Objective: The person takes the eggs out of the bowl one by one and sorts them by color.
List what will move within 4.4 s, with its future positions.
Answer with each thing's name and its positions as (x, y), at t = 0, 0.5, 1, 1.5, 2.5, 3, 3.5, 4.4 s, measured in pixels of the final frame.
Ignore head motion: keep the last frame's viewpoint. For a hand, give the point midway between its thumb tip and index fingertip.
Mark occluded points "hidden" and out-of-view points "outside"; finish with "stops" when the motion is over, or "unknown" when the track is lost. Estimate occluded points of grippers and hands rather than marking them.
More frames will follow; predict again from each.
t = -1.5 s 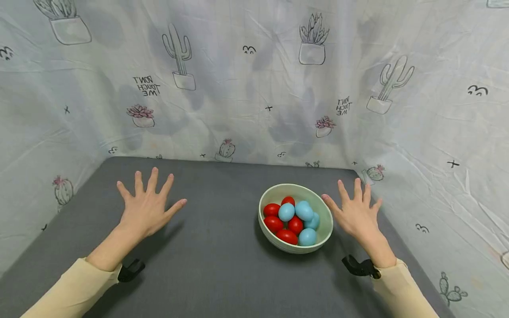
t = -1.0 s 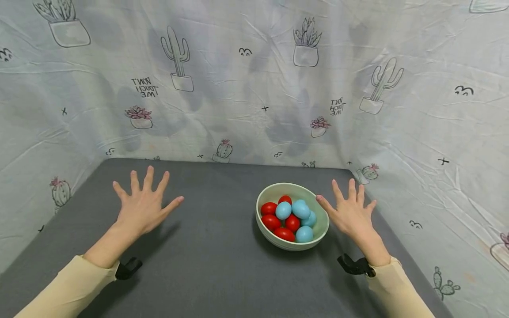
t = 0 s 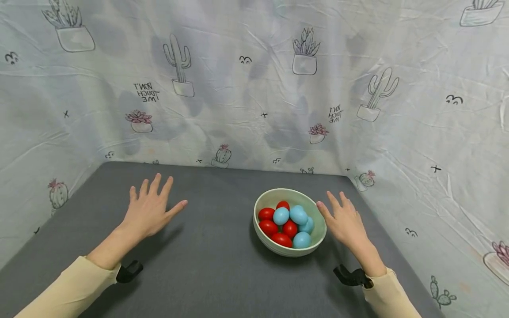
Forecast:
light blue egg: (298, 215) (298, 215) (298, 215) (298, 215) (301, 218) (300, 219) (301, 220) (230, 207)
left hand: (174, 190) (198, 196) (237, 192) (284, 209) (302, 214) (303, 220) (303, 223) (230, 207)
right hand: (323, 199) (322, 207) (321, 214) stops

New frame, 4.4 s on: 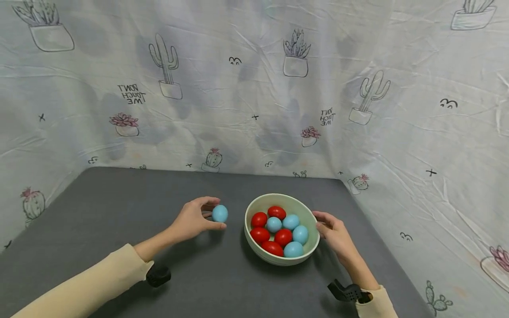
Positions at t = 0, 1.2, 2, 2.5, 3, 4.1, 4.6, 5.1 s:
light blue egg: (220, 214) (227, 226) stops
left hand: (220, 214) (229, 227) (245, 202) (276, 215) (293, 232) (297, 244) (296, 246) (295, 248)

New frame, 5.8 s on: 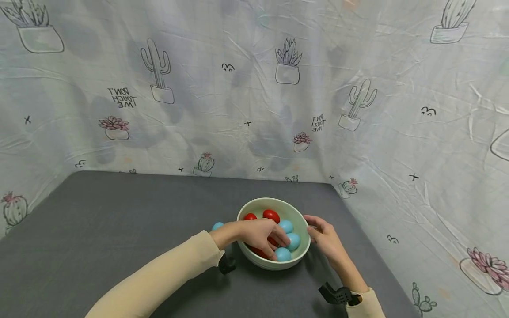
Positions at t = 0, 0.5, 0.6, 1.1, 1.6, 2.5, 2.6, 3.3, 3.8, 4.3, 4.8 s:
light blue egg: (282, 254) (282, 255) (281, 254) (280, 254) (282, 254) (281, 255) (280, 255) (249, 218) (198, 221) (201, 230) (201, 233)
left hand: (281, 254) (281, 256) (281, 255) (280, 256) (281, 254) (281, 255) (281, 256) (246, 222) (196, 223) (199, 231) (201, 233)

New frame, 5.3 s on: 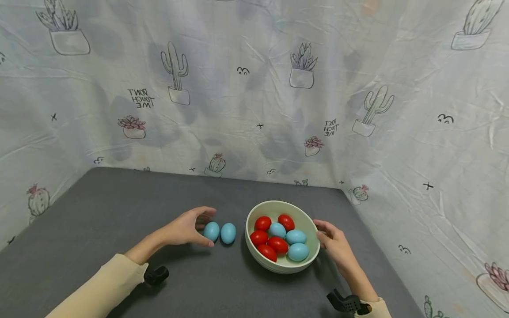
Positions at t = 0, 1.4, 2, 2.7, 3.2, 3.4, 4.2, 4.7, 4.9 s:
left hand: (211, 227) (284, 227) (293, 233) (298, 245) (302, 250) stops

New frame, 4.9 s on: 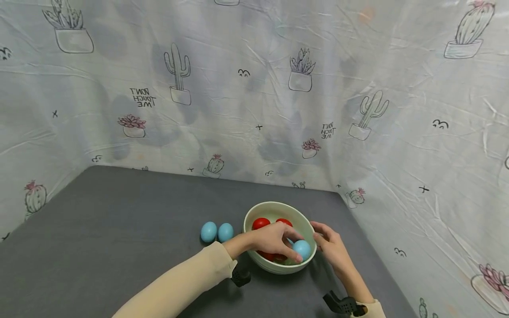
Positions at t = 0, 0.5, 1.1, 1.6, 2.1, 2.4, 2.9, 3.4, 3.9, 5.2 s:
light blue egg: (301, 250) (284, 220) (205, 209) (194, 218) (191, 226) (190, 228) (190, 230) stops
left hand: (301, 251) (283, 223) (203, 210) (191, 218) (188, 226) (188, 230) (188, 232) (187, 232) (186, 231) (275, 219)

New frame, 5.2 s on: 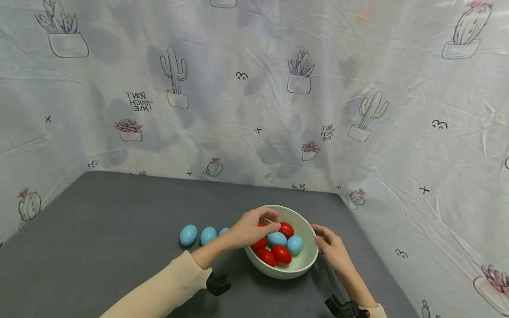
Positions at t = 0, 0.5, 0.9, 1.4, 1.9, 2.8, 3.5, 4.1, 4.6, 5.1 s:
light blue egg: (295, 245) (295, 245) (295, 245) (298, 249) (301, 252) (306, 252) (306, 253) (275, 219) (192, 219) (163, 225)
left hand: (276, 222) (293, 233) (296, 237) (298, 243) (300, 251) (305, 254) (306, 253) (272, 221) (188, 219) (158, 225)

